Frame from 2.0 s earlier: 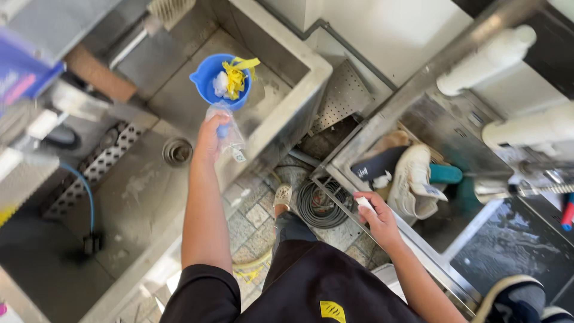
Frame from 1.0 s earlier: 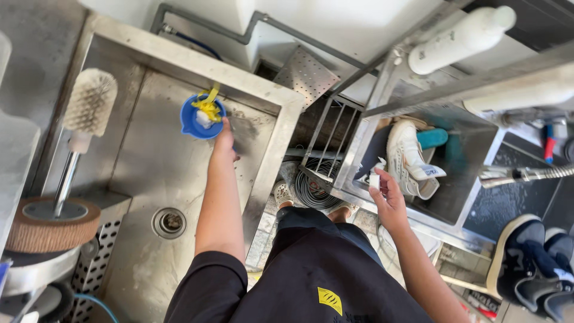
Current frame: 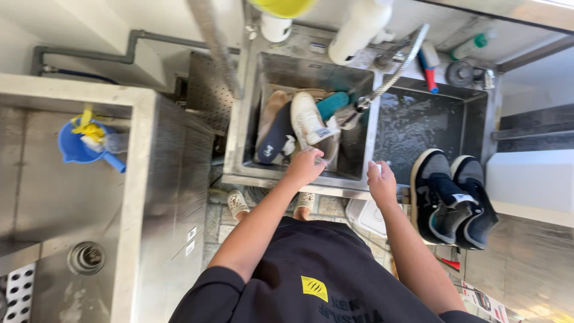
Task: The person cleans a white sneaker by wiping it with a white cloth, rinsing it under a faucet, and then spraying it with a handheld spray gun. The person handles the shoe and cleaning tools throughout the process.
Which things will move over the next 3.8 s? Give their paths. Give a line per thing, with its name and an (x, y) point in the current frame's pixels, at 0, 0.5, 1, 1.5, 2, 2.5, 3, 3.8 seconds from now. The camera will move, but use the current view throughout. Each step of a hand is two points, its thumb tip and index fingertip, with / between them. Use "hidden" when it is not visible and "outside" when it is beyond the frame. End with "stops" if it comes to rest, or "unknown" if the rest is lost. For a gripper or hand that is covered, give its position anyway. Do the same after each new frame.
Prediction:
white high-top sneaker: (311, 126) (307, 122) (291, 156) (278, 160) (271, 166) (198, 197) (101, 295) outside
white cleaning sponge: (378, 169) (388, 160) (389, 159) (389, 157) (389, 155) (344, 145) (217, 183) (117, 207)
left hand: (323, 162)/(320, 153) (314, 144)/(315, 147) (261, 180)/(273, 171) (274, 201)/(263, 186) (271, 191)/(263, 188) (171, 234)/(166, 225) outside outside
right hand: (371, 164)/(369, 170) (382, 157)/(391, 151) (366, 145)/(362, 148) (368, 155)/(370, 160) (398, 136)/(391, 144) (351, 136)/(344, 132) (214, 187)/(222, 172) (120, 213)/(111, 206)

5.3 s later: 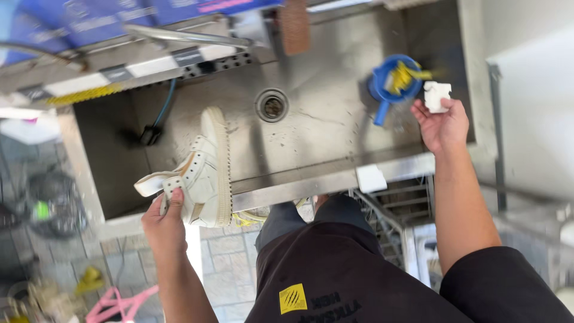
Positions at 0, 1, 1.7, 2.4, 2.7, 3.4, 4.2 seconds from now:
white high-top sneaker: (202, 174) (371, 269) (283, 224) (108, 215) (81, 221) (70, 224) (72, 217)
white cleaning sponge: (437, 97) outside (353, 290) (189, 177) (70, 205) (42, 224) (71, 256)
left hand: (177, 190)/(176, 186) (351, 270)/(345, 253) (248, 238)/(246, 228) (66, 233)/(78, 226) (51, 250)/(63, 243) (64, 241)/(61, 253) (56, 227)/(61, 238)
right hand: (446, 101)/(431, 93) outside outside (188, 185)/(190, 166) (80, 213)/(65, 206) (59, 234)/(41, 234) (87, 262)/(73, 263)

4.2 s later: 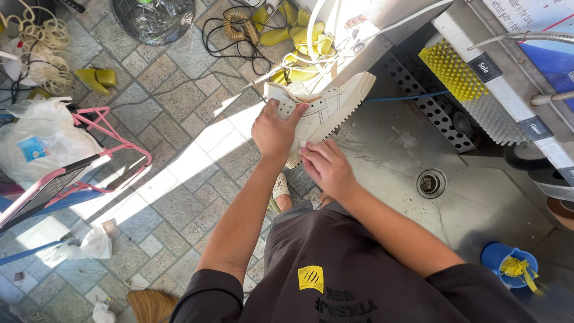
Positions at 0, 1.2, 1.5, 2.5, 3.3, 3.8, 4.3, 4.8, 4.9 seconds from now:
white cleaning sponge: (305, 144) (337, 128) (349, 115) (353, 103) (364, 89) (371, 80) (317, 134) (293, 162) (299, 151)
right hand: (303, 160)/(304, 152) (331, 145)/(327, 134) (353, 122)/(344, 115) (355, 111)/(350, 104) (323, 150)/(313, 139) (369, 92)/(375, 76) (315, 153)/(315, 140) (307, 169)/(299, 161) (313, 160)/(306, 152)

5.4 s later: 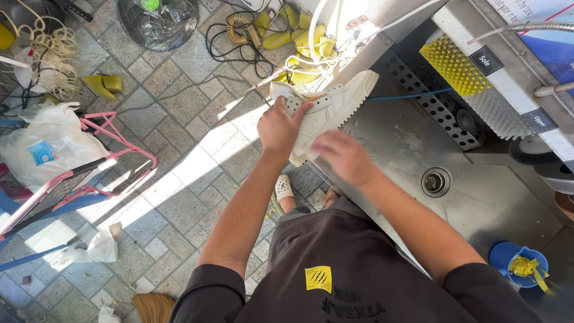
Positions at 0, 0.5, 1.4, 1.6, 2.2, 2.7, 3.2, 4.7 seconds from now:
white high-top sneaker: (325, 109) (327, 110) (336, 130) (349, 145) (347, 151) (366, 138) (373, 142) (379, 134)
white cleaning sponge: (312, 153) (322, 143) (360, 137) (374, 152) (383, 160) (391, 133) (408, 148) (391, 160)
left hand: (313, 106)/(286, 112) (313, 104)/(288, 112) (334, 109)/(316, 123) (352, 115)/(334, 125) (348, 133)/(341, 131) (375, 154)/(355, 139) (378, 158)/(354, 147) (386, 130)/(375, 122)
right hand: (324, 156)/(316, 147) (329, 149)/(319, 142) (360, 148)/(362, 142) (374, 163)/(375, 157) (384, 167)/(386, 165) (397, 135)/(397, 136) (403, 161)/(407, 157) (395, 156)/(399, 152)

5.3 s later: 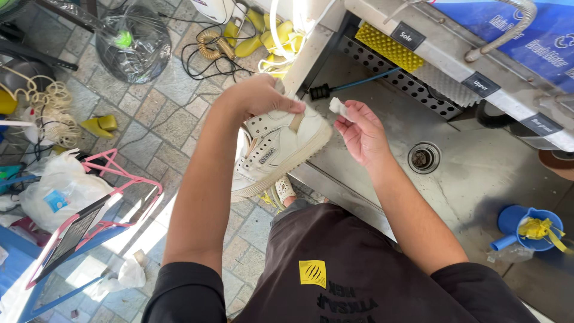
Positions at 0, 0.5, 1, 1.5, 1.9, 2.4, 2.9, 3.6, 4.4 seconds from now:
white high-top sneaker: (278, 146) (270, 137) (263, 128) (257, 128) (261, 127) (261, 125) (262, 126) (260, 126) (261, 99)
white cleaning sponge: (339, 108) (298, 114) (304, 110) (278, 136) (290, 134) (296, 118) (310, 103) (300, 107) (304, 81)
left hand: (301, 111)/(280, 96) (280, 97)/(258, 94) (273, 164)/(262, 121) (270, 163)/(264, 120) (269, 163)/(264, 121) (268, 160)/(266, 118) (271, 163)/(265, 119) (271, 161)/(264, 116) (272, 135)/(264, 90)
right hand: (351, 110)/(349, 105) (312, 121)/(310, 111) (297, 123)/(303, 100) (283, 144)/(268, 135) (296, 137)/(278, 132) (304, 124)/(292, 114) (310, 106)/(307, 101) (303, 108)/(295, 99) (302, 87)/(298, 74)

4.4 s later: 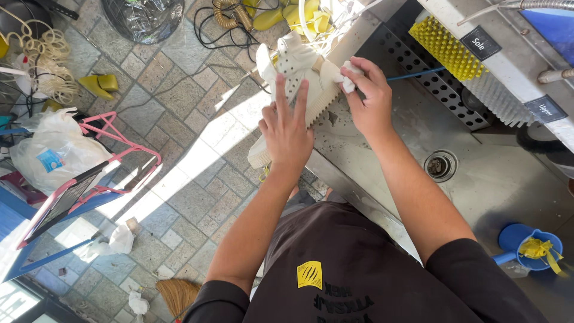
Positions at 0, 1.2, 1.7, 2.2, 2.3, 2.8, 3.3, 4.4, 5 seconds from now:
white high-top sneaker: (298, 90) (294, 89) (295, 88) (296, 87) (298, 88) (296, 103) (298, 107) (304, 110) (303, 107)
white cleaning sponge: (349, 77) (320, 108) (325, 104) (301, 135) (295, 156) (325, 123) (318, 141) (322, 157) (320, 138)
left hand: (302, 129)/(304, 81) (292, 145)/(279, 99) (293, 144)/(280, 98) (300, 146)/(280, 102) (295, 145)/(282, 102) (300, 167)/(277, 133) (308, 171)/(287, 141) (310, 177)/(291, 146) (310, 173)/(290, 147)
right hand: (344, 83)/(344, 68) (325, 110)/(315, 99) (331, 107)/(320, 97) (306, 137)/(297, 128) (301, 148)/(290, 142) (327, 120)/(319, 114) (318, 140)/(312, 134) (324, 153)/(311, 153) (324, 134)/(312, 130)

